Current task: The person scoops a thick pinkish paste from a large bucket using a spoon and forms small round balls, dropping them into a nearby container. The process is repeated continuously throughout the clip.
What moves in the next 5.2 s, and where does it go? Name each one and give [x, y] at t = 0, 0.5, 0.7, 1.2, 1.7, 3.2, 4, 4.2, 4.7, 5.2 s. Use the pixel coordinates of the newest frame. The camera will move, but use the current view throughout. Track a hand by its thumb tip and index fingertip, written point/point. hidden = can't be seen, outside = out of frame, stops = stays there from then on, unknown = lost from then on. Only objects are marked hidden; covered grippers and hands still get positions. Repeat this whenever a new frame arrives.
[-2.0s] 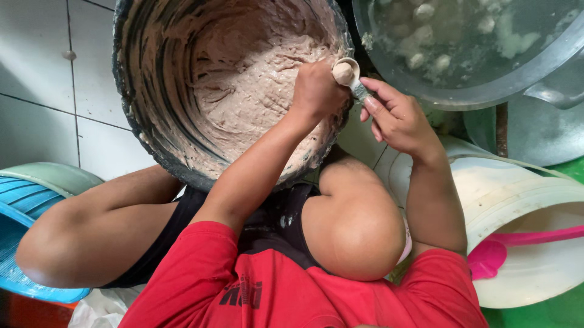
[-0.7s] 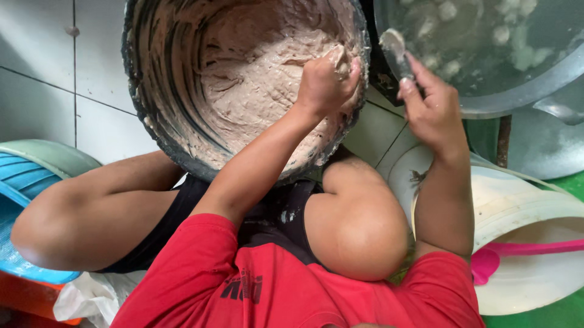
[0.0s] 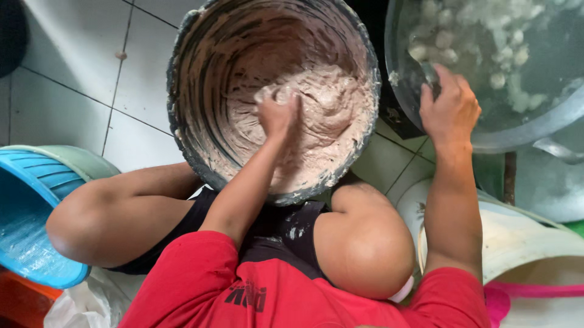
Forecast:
small white scoop spoon with wrapped handle: [426, 69] [409, 90] [382, 109] [409, 96] [414, 90] [424, 66] [378, 108] [420, 77] [384, 98] [379, 110]
left hand: [295, 91]/[280, 91] [369, 96]/[356, 98] [371, 98]/[364, 97] [371, 95]/[365, 103] [360, 97]/[350, 101] [348, 108]/[324, 90] [366, 102]/[364, 105] [369, 96]/[363, 103] [363, 100]/[354, 98] [365, 99]/[359, 101]
right hand: [426, 87]/[438, 67] [417, 115]/[417, 106] [393, 128]/[395, 110] [416, 120]/[420, 95] [416, 115]/[423, 90] [425, 86]/[433, 66] [389, 127]/[384, 116] [425, 99]/[432, 75] [397, 122]/[393, 101] [392, 132]/[388, 111]

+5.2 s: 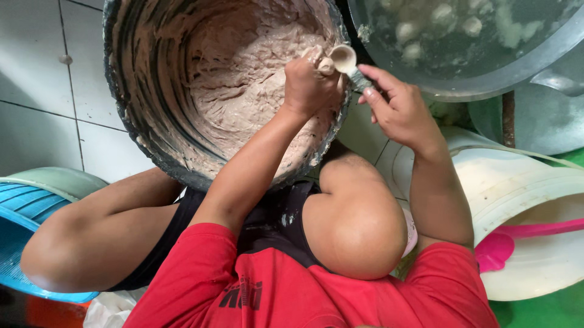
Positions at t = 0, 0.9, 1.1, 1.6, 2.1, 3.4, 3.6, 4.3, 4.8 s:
small white scoop spoon with wrapped handle: [351, 70] [353, 69] [396, 32] [347, 67] [387, 34] [384, 12] outside outside [358, 53]
left hand: [335, 59]/[328, 62] [338, 61]/[329, 52] [328, 46]/[309, 38] [336, 59]/[334, 56] [340, 50]/[333, 57] [337, 46]/[331, 56] [336, 44]/[328, 51] [296, 8]/[276, 25] [337, 46]/[325, 53]
right hand: [369, 93]/[362, 69] [372, 89]/[361, 71] [401, 55]/[407, 29] [365, 87]/[359, 64] [400, 60]/[399, 27] [393, 40]/[392, 14] [408, 22]/outside [402, 25]/outside [375, 79]/[373, 61]

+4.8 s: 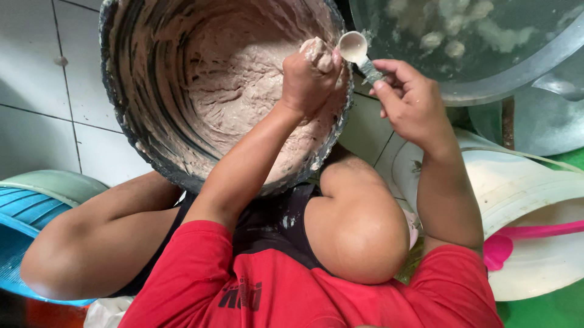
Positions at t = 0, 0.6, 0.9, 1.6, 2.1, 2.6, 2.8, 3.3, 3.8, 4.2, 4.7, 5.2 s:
small white scoop spoon with wrapped handle: [360, 59] [372, 49] [352, 64] [348, 70] [348, 72] [361, 58] [349, 75] [352, 72] [409, 21] [347, 78] [349, 75] [415, 14]
left hand: [339, 51]/[327, 58] [341, 51]/[332, 56] [337, 59]/[329, 56] [335, 63]/[337, 55] [342, 63]/[336, 61] [337, 54]/[328, 62] [346, 68]/[339, 65] [341, 65]/[339, 61] [335, 63]/[326, 69] [341, 72]/[338, 64] [341, 69]/[338, 65] [282, 30]/[251, 33]
right hand: [377, 86]/[375, 67] [386, 74]/[386, 44] [371, 89]/[362, 65] [368, 92]/[357, 74] [367, 96]/[358, 74] [381, 85]/[376, 59] [366, 98]/[356, 77] [370, 94]/[363, 69] [413, 53]/[420, 18] [367, 96]/[355, 78] [366, 101]/[358, 80] [421, 44]/[434, 21]

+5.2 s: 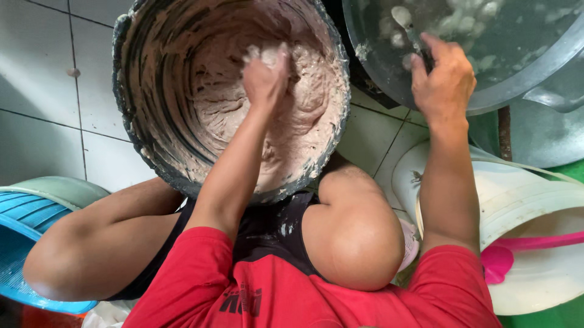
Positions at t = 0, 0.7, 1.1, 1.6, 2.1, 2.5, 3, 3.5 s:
small white scoop spoon with wrapped handle: [410, 30] [350, 83] [352, 88] [400, 47] [372, 61] [351, 92] [370, 70] [391, 49]
left hand: [284, 44]/[255, 46] [338, 76]/[337, 79] [344, 79]/[341, 75] [335, 72]/[327, 78] [341, 73]/[337, 78] [345, 84]/[337, 79] [337, 72]/[330, 81] [338, 75]/[333, 80]
right hand: [416, 57]/[428, 36] [367, 101]/[360, 85] [368, 107]/[362, 83] [405, 67]/[410, 41] [383, 81]/[383, 51] [364, 112]/[358, 93] [384, 93]/[380, 69] [400, 79]/[403, 47]

